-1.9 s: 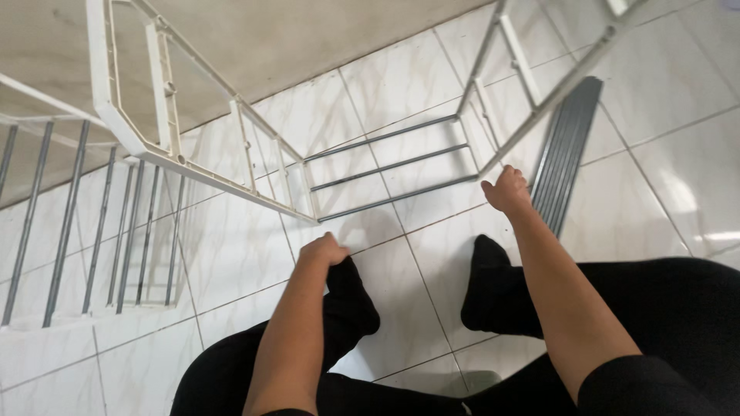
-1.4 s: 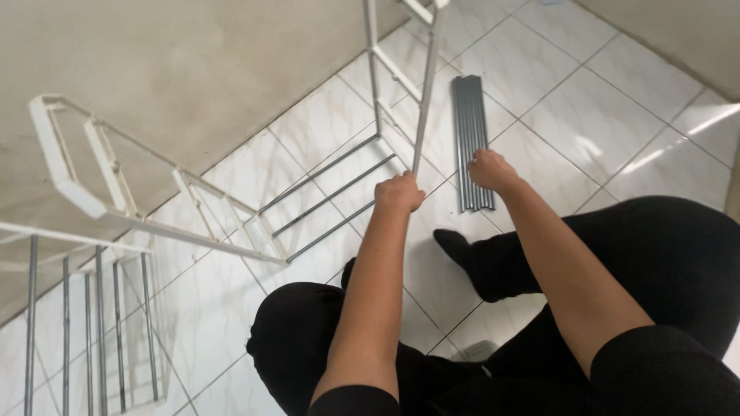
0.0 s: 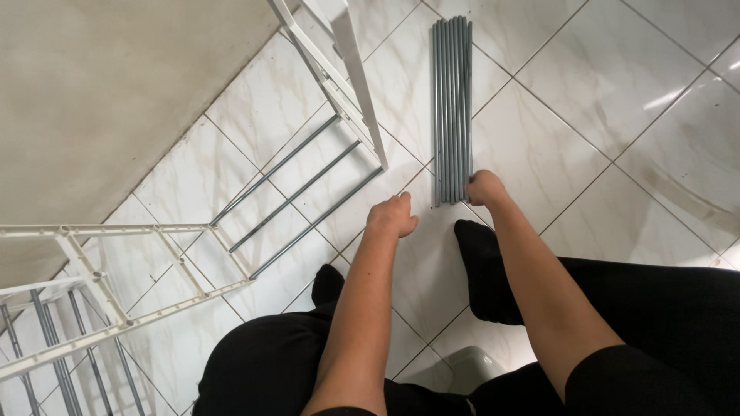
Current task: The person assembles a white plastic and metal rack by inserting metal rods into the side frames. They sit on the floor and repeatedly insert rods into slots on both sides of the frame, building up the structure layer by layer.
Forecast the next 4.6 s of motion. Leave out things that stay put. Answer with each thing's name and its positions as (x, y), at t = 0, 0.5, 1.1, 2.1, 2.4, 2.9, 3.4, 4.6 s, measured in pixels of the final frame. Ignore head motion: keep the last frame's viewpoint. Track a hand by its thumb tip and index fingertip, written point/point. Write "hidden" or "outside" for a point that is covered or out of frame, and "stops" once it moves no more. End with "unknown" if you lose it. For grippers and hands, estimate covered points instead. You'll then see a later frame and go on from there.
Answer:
white plastic rack with metal rods: (296, 195) (296, 195) (296, 195) (291, 196) (298, 204) (301, 213) stops
gray metal rod: (468, 110) (425, 122) (317, 230) (309, 226) (299, 226) (300, 225) (278, 225) (263, 212)
left hand: (414, 220)/(402, 203) (413, 208)/(397, 201) (272, 307)/(283, 312) (205, 302)/(180, 298) (204, 306)/(184, 301) (207, 321)/(193, 314) (206, 328)/(184, 322) (195, 328)/(179, 324)
right hand: (466, 189)/(472, 191) (408, 185)/(410, 191) (310, 284)/(293, 249) (241, 273)/(248, 262) (232, 285)/(237, 272) (234, 294)/(235, 281) (222, 299)/(219, 290) (205, 299)/(206, 289)

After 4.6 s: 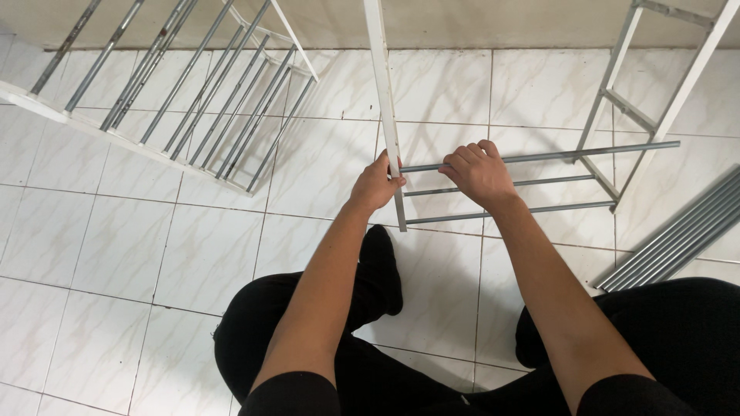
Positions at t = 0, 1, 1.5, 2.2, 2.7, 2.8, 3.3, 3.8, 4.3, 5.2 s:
white plastic rack with metal rods: (497, 185) (503, 187) (507, 189) (505, 189) (502, 192) (503, 191) (505, 197) (505, 193) (505, 192) (511, 189)
right hand: (442, 170)/(450, 165) (427, 172)/(439, 169) (425, 171)/(444, 169) (423, 169)/(441, 168) (415, 177)/(427, 171) (415, 175)/(431, 173) (416, 176)/(425, 166) (411, 171)/(421, 177) (427, 169)/(428, 162) (432, 174)/(436, 161)

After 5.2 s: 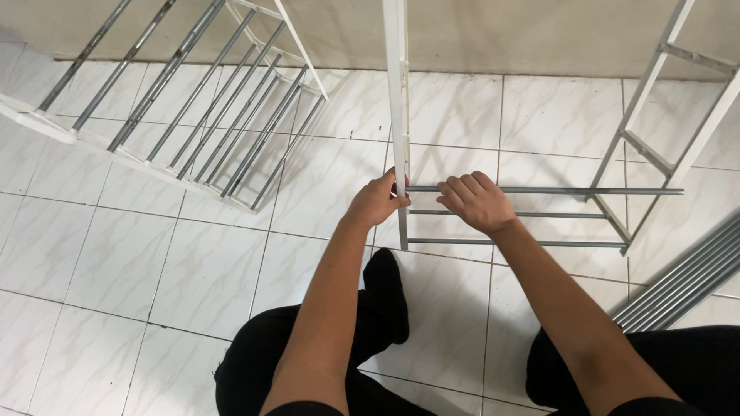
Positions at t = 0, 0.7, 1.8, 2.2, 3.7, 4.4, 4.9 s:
white plastic rack with metal rods: (515, 215) (505, 216) (496, 214) (506, 215) (513, 210) (513, 208) (507, 203)
gray metal rod: (546, 191) (544, 191) (532, 193) (532, 193) (524, 201) (522, 206) (506, 195)
left hand: (409, 203)/(402, 186) (404, 202)/(400, 186) (398, 193)/(390, 170) (397, 195)/(383, 175) (560, 212)/(572, 200) (562, 218)/(575, 205) (627, 222)/(614, 215)
right hand: (438, 197)/(442, 184) (448, 191)/(453, 194) (570, 148)/(580, 129) (642, 171)/(666, 151) (663, 201)/(666, 217) (668, 204)/(667, 220) (643, 201)/(647, 215)

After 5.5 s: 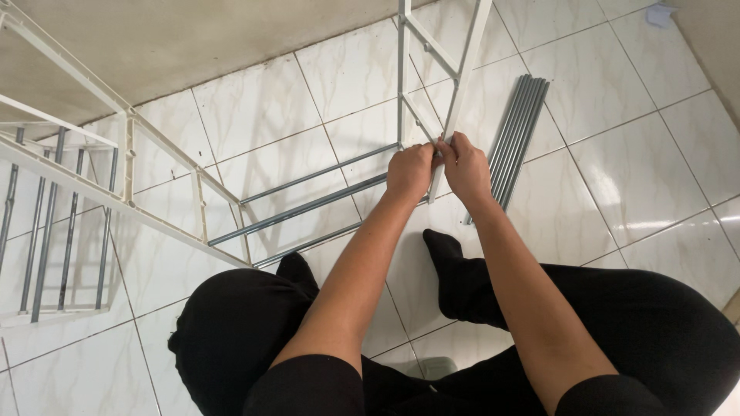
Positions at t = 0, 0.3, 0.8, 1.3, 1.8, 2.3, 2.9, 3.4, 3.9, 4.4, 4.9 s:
white plastic rack with metal rods: (330, 200) (335, 194) (338, 197) (337, 195) (337, 191) (341, 190) (335, 179) (319, 183) stops
gray metal rod: (324, 200) (327, 197) (326, 194) (332, 192) (334, 190) (336, 192) (339, 198) (323, 210) stops
left hand: (439, 157)/(429, 160) (419, 167)/(416, 160) (371, 182)/(347, 187) (375, 185)/(351, 188) (377, 184)/(353, 188) (379, 182)/(356, 187) (383, 186)/(365, 183) (444, 226)/(437, 211) (452, 210)/(454, 202) (461, 210)/(461, 205) (461, 209)/(459, 205)
right hand: (440, 141)/(450, 148) (425, 151)/(441, 149) (425, 146)/(433, 162) (424, 150)/(436, 158) (428, 148)/(434, 160) (430, 145)/(437, 154) (414, 167)/(437, 149) (446, 203)/(478, 174) (487, 215)/(501, 210) (483, 213)/(494, 219) (488, 210)/(498, 213)

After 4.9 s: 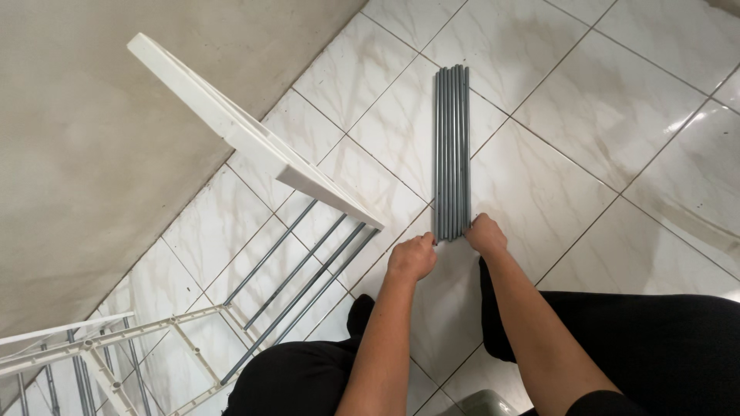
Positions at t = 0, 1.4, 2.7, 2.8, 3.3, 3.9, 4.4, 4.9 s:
white plastic rack with metal rods: (296, 270) (296, 270) (310, 283) (303, 280) (231, 244) (214, 274) (234, 277) (234, 267)
gray metal rod: (467, 150) (397, 270) (345, 304) (342, 303) (305, 286) (269, 329) (225, 374) (258, 355)
left hand: (429, 249)/(427, 244) (332, 339)/(330, 332) (207, 376)/(196, 383) (207, 384)/(194, 389) outside outside outside outside
right hand: (464, 230)/(476, 226) (369, 301)/(373, 285) (290, 356)/(311, 324) (286, 359)/(308, 325) (244, 370)/(281, 331) outside/(181, 410) outside outside

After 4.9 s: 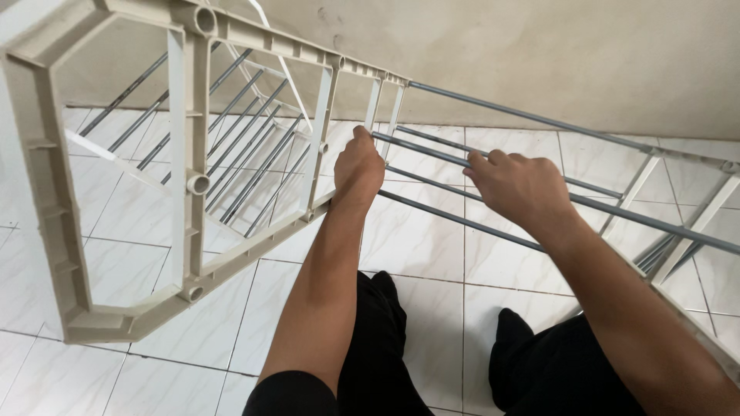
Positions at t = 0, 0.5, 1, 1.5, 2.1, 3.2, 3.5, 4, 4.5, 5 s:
white plastic rack with metal rods: (503, 159) (511, 160) (510, 159) (515, 159) (514, 160) (512, 172) (515, 172) (518, 171) (516, 177) (522, 166)
right hand: (467, 173)/(483, 163) (468, 170)/(483, 162) (469, 171)/(482, 159) (469, 176)/(480, 165) (468, 172)/(481, 159) (460, 178)/(482, 172) (455, 173)/(479, 179) (458, 170)/(470, 164) (454, 174)/(463, 163) (454, 166)/(465, 169)

